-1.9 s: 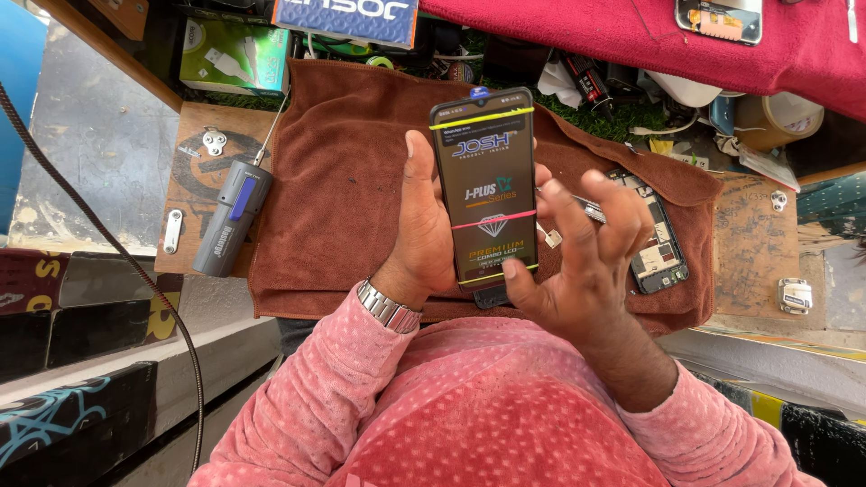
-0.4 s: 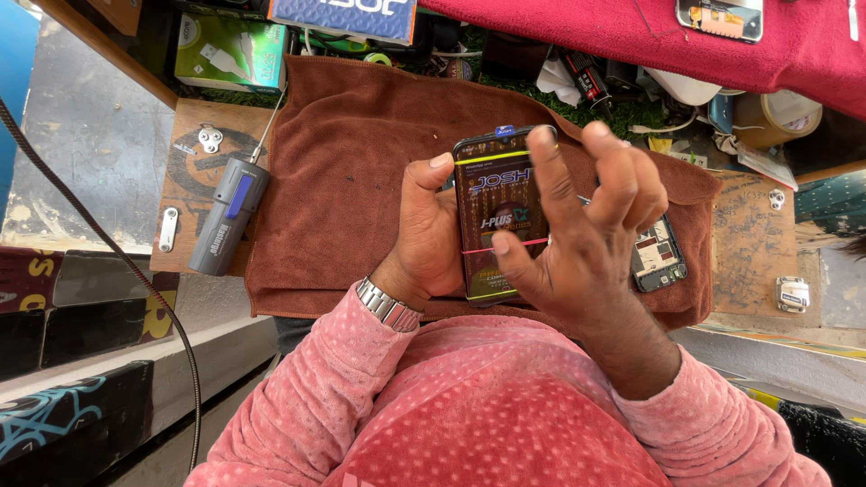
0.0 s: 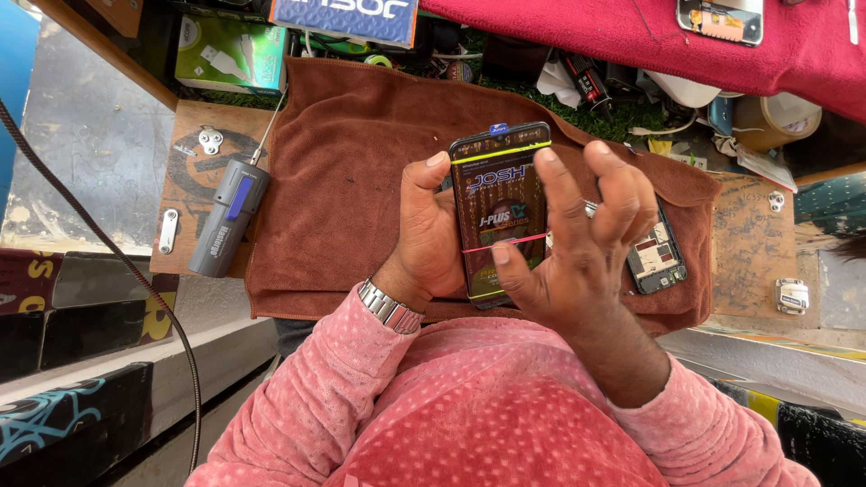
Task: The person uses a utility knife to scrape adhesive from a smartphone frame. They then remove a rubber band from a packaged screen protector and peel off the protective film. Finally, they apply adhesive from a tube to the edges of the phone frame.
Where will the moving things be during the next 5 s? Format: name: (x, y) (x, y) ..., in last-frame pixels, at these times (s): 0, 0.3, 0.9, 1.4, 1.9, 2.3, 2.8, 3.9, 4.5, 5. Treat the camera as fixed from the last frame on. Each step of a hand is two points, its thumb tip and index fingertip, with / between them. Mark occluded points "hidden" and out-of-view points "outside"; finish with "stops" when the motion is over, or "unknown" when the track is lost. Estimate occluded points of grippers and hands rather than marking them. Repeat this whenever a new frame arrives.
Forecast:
smartphone with printed screen film: (503, 215) (504, 205) (505, 216) (477, 195) (478, 191) (483, 200) (480, 202) (489, 216) (485, 217) (488, 206)
yellow rubber band: (490, 294) (502, 289) (493, 293) (498, 275) (494, 275) (495, 281) (486, 286) (483, 294) (486, 296) (493, 280)
pink-red rubber band: (501, 243) (487, 247) (489, 249) (480, 226) (486, 220) (490, 229) (488, 233) (501, 241) (499, 241) (473, 251)
yellow rubber band: (499, 153) (504, 153) (503, 154) (464, 124) (466, 121) (472, 131) (473, 139) (483, 154) stops
left hand: (435, 148)/(534, 155) (438, 150)/(537, 167) (440, 155)/(530, 165) (404, 125)/(512, 127) (405, 121)/(512, 131) (411, 130)/(519, 128) (403, 122)/(520, 139) (419, 137)/(520, 147) (418, 143)/(515, 146) (418, 146)/(515, 158)
right hand: (492, 244)/(548, 154) (453, 282)/(484, 201) (498, 239)/(545, 160) (484, 278)/(514, 202) (496, 268)/(540, 189) (530, 242)/(571, 172) (499, 263)/(553, 184) (478, 242)/(518, 157) (470, 243)/(510, 158) (431, 272)/(458, 188)

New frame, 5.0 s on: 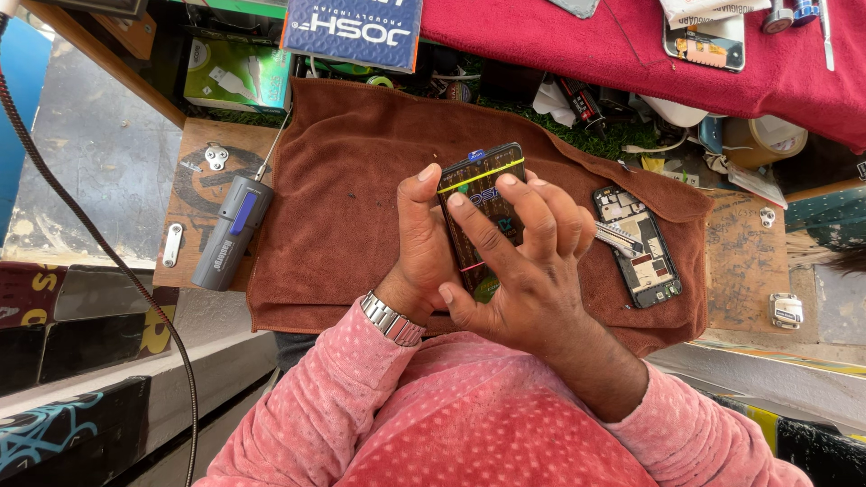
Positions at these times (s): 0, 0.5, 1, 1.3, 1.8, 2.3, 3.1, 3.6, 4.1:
smartphone with printed screen film: (487, 223) (460, 208) (478, 228) (491, 222) (473, 219) (464, 212) (484, 231) (484, 231) (482, 222)
yellow rubber band: (492, 295) (499, 279) (486, 313) (492, 303) (502, 286) (501, 281) (484, 309) (485, 310) hidden
pink-red rubber band: (474, 266) (471, 237) (501, 256) (480, 267) (482, 248) (475, 244) (500, 255) (500, 256) (474, 266)
yellow rubber band: (480, 176) (435, 152) (467, 179) (482, 179) (459, 166) (447, 161) (478, 177) stops
left hand: (421, 166)/(513, 177) (372, 149)/(484, 143) (413, 164)/(514, 169) (422, 171)/(515, 179) (395, 156)/(503, 158) (386, 153)/(494, 156) (418, 163)/(515, 168) stops
right hand: (432, 287)/(459, 207) (472, 273)/(502, 203) (465, 256)/(508, 163) (440, 271)/(467, 185) (479, 271)/(511, 199) (479, 280)/(512, 216) (476, 257)/(513, 176) (472, 255)/(514, 175) (442, 288)/(467, 206)

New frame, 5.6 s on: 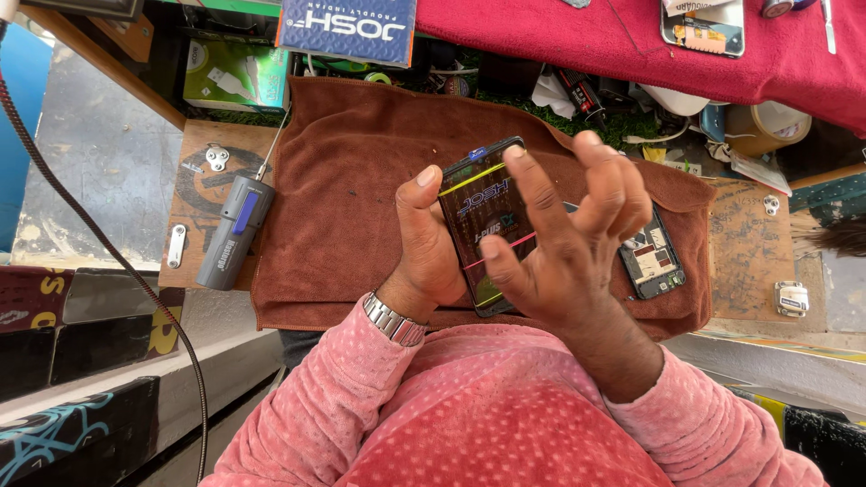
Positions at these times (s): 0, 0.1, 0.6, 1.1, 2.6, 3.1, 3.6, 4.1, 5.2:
smartphone with printed screen film: (489, 226) (490, 226) (484, 219) (457, 198) (446, 194) (429, 181) (423, 179) (430, 185) (466, 192)
yellow rubber band: (490, 300) (488, 303) (488, 296) (495, 270) (492, 267) (482, 249) (483, 242) (489, 252) hidden
pink-red rubber band: (511, 245) (509, 249) (500, 245) (471, 232) (470, 222) (452, 210) (446, 204) (453, 209) hidden
yellow rubber band: (475, 177) (477, 179) (473, 171) (437, 149) (416, 142) (392, 135) (380, 131) (385, 133) (458, 163)
left hand: (424, 163)/(514, 167) (429, 166)/(519, 170) (415, 163)/(506, 165) (370, 148)/(481, 144) (352, 144)/(462, 131) (327, 143)/(432, 119) (321, 142)/(429, 114) (329, 144)/(438, 120) (397, 159)/(495, 155)
right hand: (480, 237)/(519, 155) (477, 242)/(512, 153) (481, 246)/(517, 163) (480, 274)/(508, 209) (482, 280)/(507, 211) (456, 328)/(465, 270) (456, 333)/(460, 274) (466, 315)/(481, 239) (421, 305)/(440, 203)

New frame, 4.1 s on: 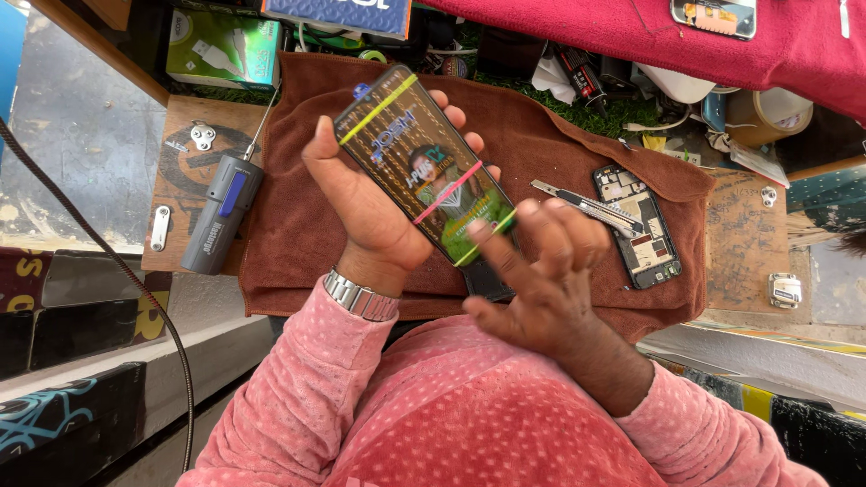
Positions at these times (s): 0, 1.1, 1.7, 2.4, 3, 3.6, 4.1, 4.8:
smartphone with printed screen film: (425, 166) (463, 175) (469, 191) (457, 186) (461, 190) (477, 200) stops
yellow rubber band: (486, 238) hidden (482, 282) (488, 266) (486, 270) (487, 283) (500, 280) (502, 278)
pink-red rubber band: (449, 192) hidden (494, 223) (476, 216) (476, 220) (468, 243) stops
yellow rubber band: (377, 110) (455, 144) (458, 142) (431, 131) (436, 134) (466, 147) stops
left hand: (317, 120)/(435, 97) (391, 138)/(495, 136) (394, 138)/(495, 137) (365, 125)/(481, 120) (372, 127)/(484, 122) (404, 136)/(506, 147) stops
right hand: (462, 304)/(478, 224) (415, 293)/(436, 186) (424, 298)/(444, 196) (472, 304)/(499, 233) (470, 302)/(494, 235) (443, 292)/(467, 209) (456, 285)/(498, 214) (456, 274)/(488, 202)

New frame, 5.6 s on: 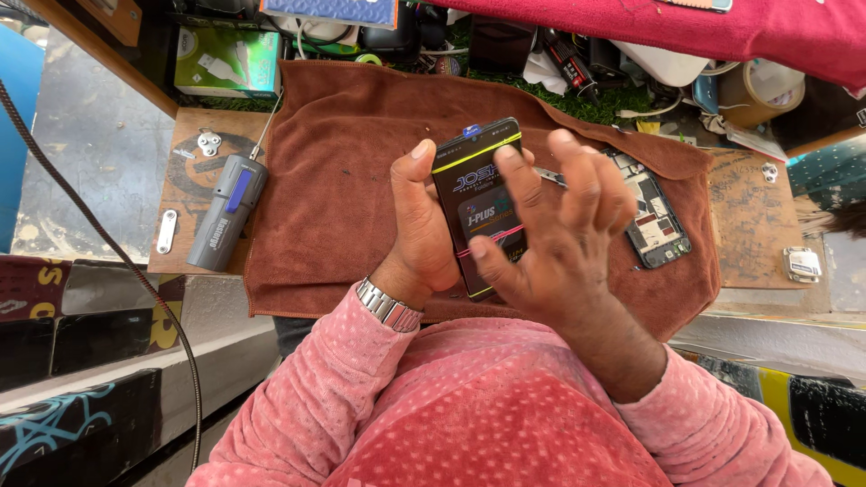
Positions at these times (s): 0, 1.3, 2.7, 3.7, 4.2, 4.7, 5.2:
smartphone with printed screen film: (483, 210) (446, 186) (481, 217) (515, 153) (498, 154) (509, 164) (456, 142)
yellow rubber band: (482, 292) (470, 257) (499, 287) (504, 233) (477, 229) (494, 241) (495, 272)
pink-red rubber band: (495, 237) (451, 214) (499, 242) (525, 179) hidden hidden hidden
yellow rubber band: (476, 154) (430, 131) (480, 158) (519, 90) (515, 88) (531, 97) (454, 78)
left hand: (420, 139)/(517, 151) (371, 115)/(471, 125) (503, 193)/(490, 135) (504, 166)/(499, 152) (502, 167)/(523, 166) (514, 188)/(528, 174) (464, 149)/(484, 143)
right hand: (469, 239)/(510, 156) (459, 268)/(488, 199) (508, 235)/(499, 240) (531, 212)/(516, 184) (497, 231)/(501, 222) (505, 254)/(514, 247) (499, 273)/(503, 268)

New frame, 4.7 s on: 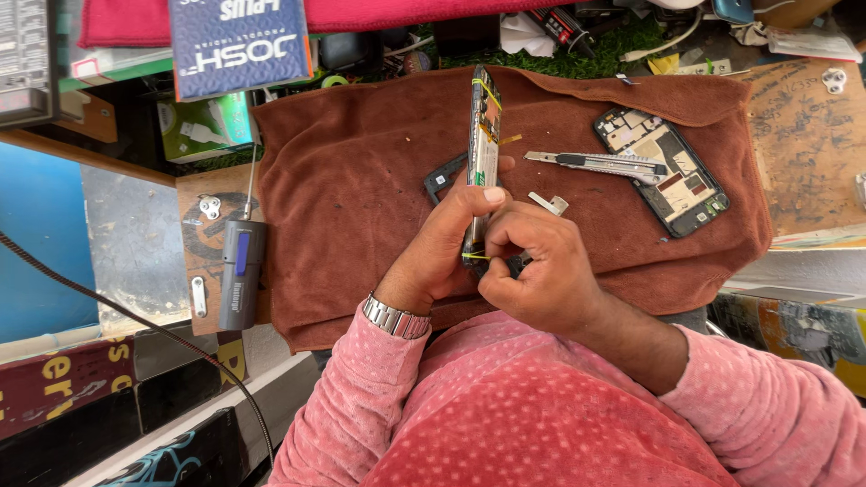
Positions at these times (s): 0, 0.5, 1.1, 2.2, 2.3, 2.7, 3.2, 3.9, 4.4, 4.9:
smartphone with printed screen film: (483, 165) (425, 155) (424, 176) (381, 177) (366, 175) (447, 206) (486, 245) (489, 242) (524, 223) (474, 245)
yellow rubber band: (475, 257) (485, 288) (539, 193) (510, 203) stops
pink-red rubber band: hidden hidden (430, 200) hidden hidden (525, 172) (524, 80) stops
yellow rubber band: (487, 89) (404, 92) (406, 100) (339, 120) (324, 120) (441, 129) (519, 179) (538, 200) (556, 173) (549, 169)
left hand: (490, 192)/(511, 168) (431, 163)/(457, 147) (379, 148)/(464, 154) (333, 143)/(406, 150) (306, 143)/(385, 145) (416, 171)/(492, 184) (507, 234)/(539, 208) (508, 235)/(540, 186) (539, 258)/(547, 147) (502, 239)/(522, 179)
right hand: (496, 264)/(501, 256) (495, 283)/(496, 279) (560, 195)/(568, 183) (479, 319)/(491, 309) (477, 322)/(489, 311) (547, 196)/(558, 172) (544, 184)/(548, 182) (571, 222)/(574, 219) (608, 165)/(599, 182) (565, 229)/(540, 187)

